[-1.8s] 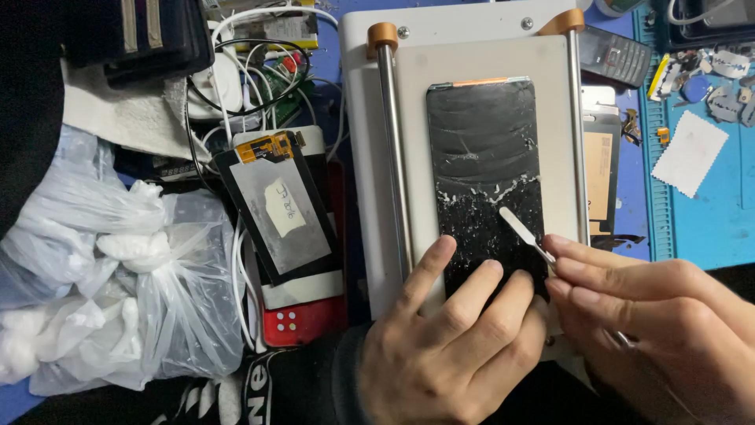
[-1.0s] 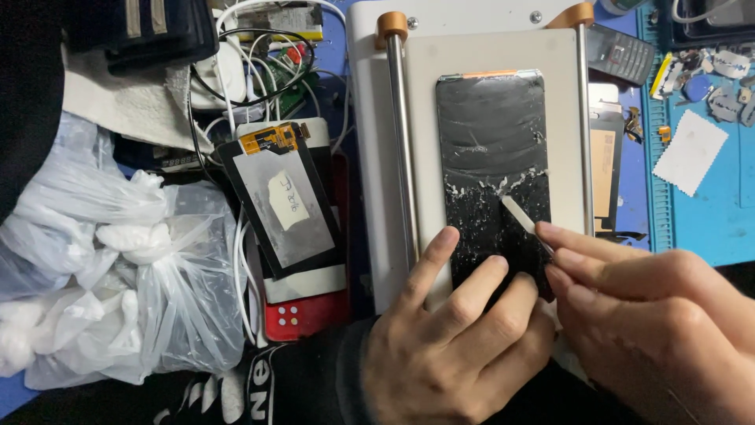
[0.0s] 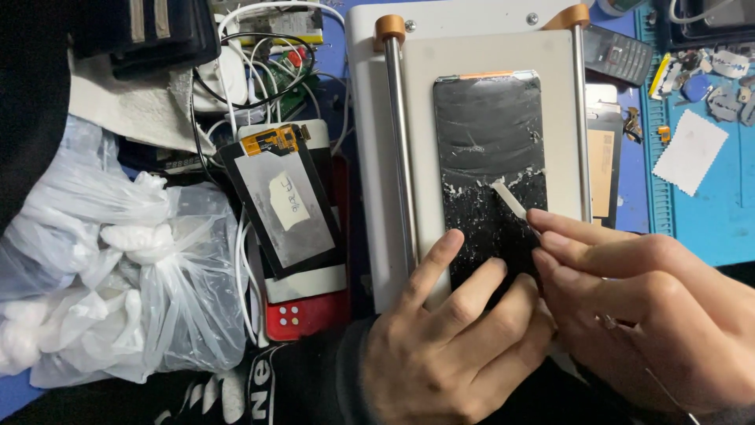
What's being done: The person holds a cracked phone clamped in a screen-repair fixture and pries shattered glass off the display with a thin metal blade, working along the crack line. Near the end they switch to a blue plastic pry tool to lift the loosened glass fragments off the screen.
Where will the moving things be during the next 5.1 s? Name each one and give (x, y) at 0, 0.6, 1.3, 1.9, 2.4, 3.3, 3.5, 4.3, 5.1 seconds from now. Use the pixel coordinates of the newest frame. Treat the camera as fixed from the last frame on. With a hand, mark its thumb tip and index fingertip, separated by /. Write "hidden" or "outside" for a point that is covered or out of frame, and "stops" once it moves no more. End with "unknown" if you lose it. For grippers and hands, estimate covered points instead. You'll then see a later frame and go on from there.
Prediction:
thin metal blade tool with long handle: (609, 320) (616, 327) (609, 319) (619, 321) (615, 326) (614, 316) (625, 327) (620, 311) (621, 300)
right hand: (536, 254)/(577, 267) (543, 268)/(575, 272) (537, 263)/(575, 269) (546, 277)/(577, 264) (551, 296)/(579, 280) (544, 255)/(578, 260) (554, 278)/(584, 272) (553, 255)/(585, 259) (558, 243)/(580, 244)

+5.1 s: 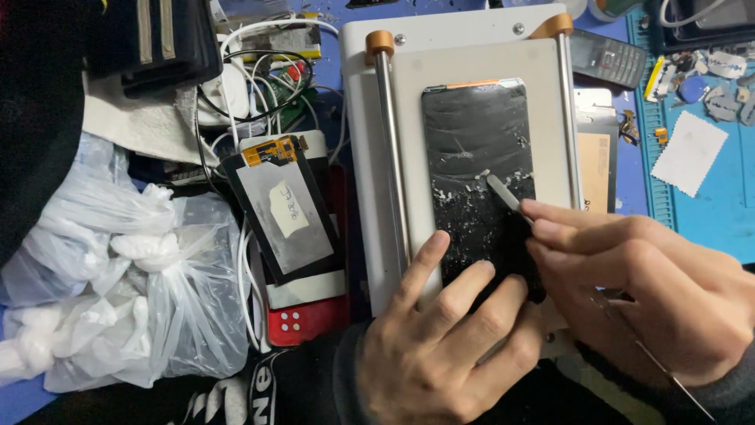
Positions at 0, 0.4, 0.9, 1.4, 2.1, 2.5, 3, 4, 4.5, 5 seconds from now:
thin metal blade tool with long handle: (603, 301) (623, 320) (623, 313) (615, 310) (623, 316) (634, 320) (626, 306) (622, 319) (614, 300) (608, 287)
left hand: (529, 345)/(527, 319) (527, 346)/(525, 324) (527, 345)/(527, 321) (525, 346)/(529, 316) (529, 342)/(527, 320) (525, 345)/(521, 327) (529, 349)/(520, 329) (523, 355)/(529, 320) (505, 362)/(504, 344) (503, 358)/(502, 344)
right hand: (541, 246)/(562, 247) (557, 277)/(580, 286) (556, 253)/(580, 257) (548, 256)/(576, 265) (554, 257)/(582, 264) (570, 274)/(586, 278) (570, 266)/(587, 266) (559, 271)/(577, 272) unknown

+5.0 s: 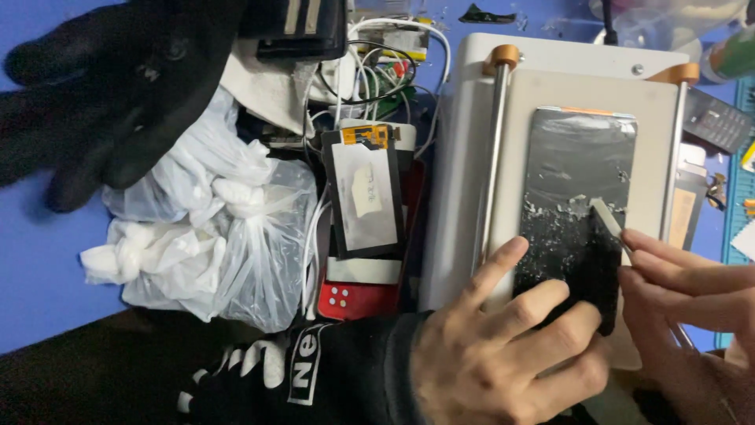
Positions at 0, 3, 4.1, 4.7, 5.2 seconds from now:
thin metal blade tool with long handle: (679, 333) outside (722, 330) (743, 355) (719, 322)
left hand: (573, 369)/(573, 355) (594, 365)/(596, 343) (592, 356)/(614, 322) stops
right hand: (625, 285)/(625, 281) outside (667, 269)/(691, 278) (671, 313)/(695, 301) (684, 275)/(698, 286)

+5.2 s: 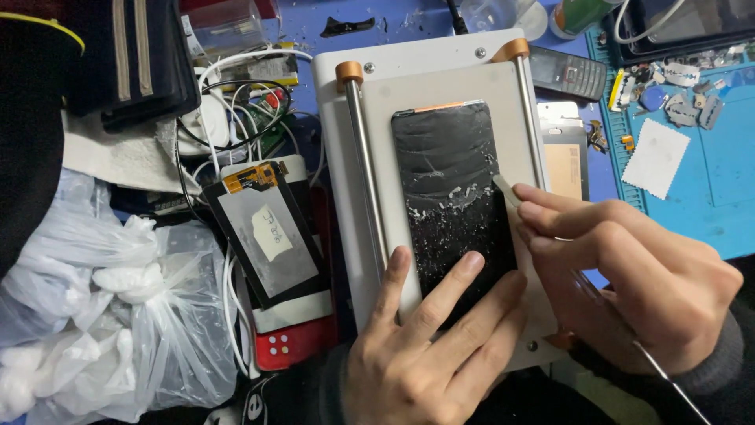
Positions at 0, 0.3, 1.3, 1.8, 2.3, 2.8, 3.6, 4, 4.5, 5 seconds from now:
thin metal blade tool with long handle: (586, 284) (592, 289) (599, 288) (609, 298) (602, 302) (612, 303) (611, 304) (594, 291) (593, 293) (594, 299)
left hand: (503, 347)/(517, 304) (502, 343)/(515, 304) (502, 353)/(519, 307) (518, 358)/(518, 304) (524, 364)/(518, 301) (525, 368)/(520, 303) (522, 365)/(520, 304) (505, 341)/(518, 300) stops
right hand: (550, 246)/(562, 254) (544, 263)/(559, 258) (558, 263)/(567, 257) (569, 261)/(579, 253) (567, 262)/(571, 251) (570, 259)/(578, 247) (565, 249)/(569, 244) (553, 253)/(558, 247) (551, 241)/(564, 253) (549, 246)/(558, 247)

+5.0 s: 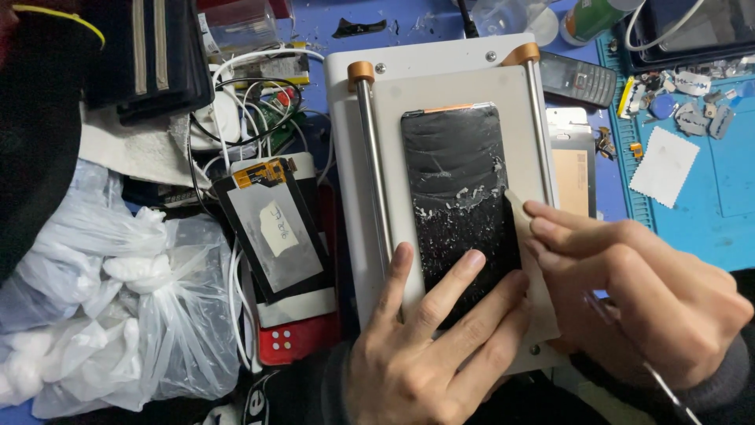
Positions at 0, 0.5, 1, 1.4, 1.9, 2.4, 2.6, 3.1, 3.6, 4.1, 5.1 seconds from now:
thin metal blade tool with long handle: (598, 307) (601, 308) (595, 303) (595, 296) (594, 292) (594, 287) (606, 283) (598, 292) (598, 299) (604, 305) (640, 253)
right hand: (554, 253)/(562, 254) (548, 250)/(564, 256) (548, 244)/(566, 252) (549, 257)/(563, 257) (551, 240)/(566, 250) (558, 243)/(567, 254) (558, 254)/(567, 250) (553, 252)/(564, 249) (553, 248)/(563, 253) (558, 256)/(557, 251) (565, 214)/(605, 215)

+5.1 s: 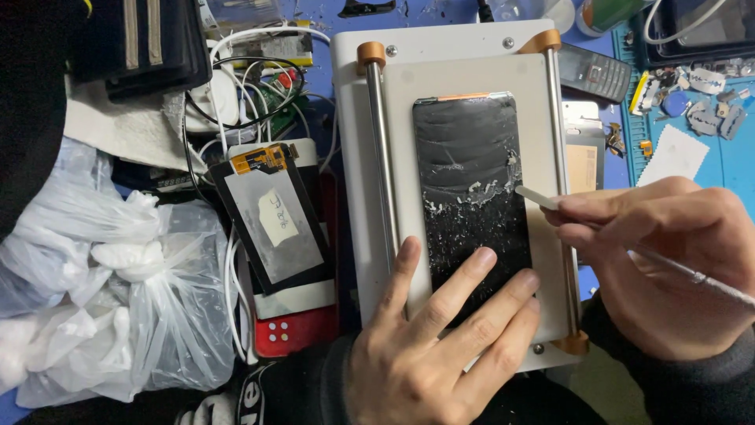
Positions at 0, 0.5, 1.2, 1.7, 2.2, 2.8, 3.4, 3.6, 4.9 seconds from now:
thin metal blade tool with long handle: (661, 259) (649, 259) (633, 261) (633, 276) (628, 284) (627, 294) (627, 303) (643, 306) (628, 300)
right hand: (581, 215)/(626, 217) (568, 216)/(599, 239) (560, 223)/(584, 241) (558, 234)/(571, 240) (548, 248)/(568, 243) (559, 259)/(574, 242) (569, 260)/(573, 248) (580, 270)/(583, 253) (568, 255)/(577, 246)

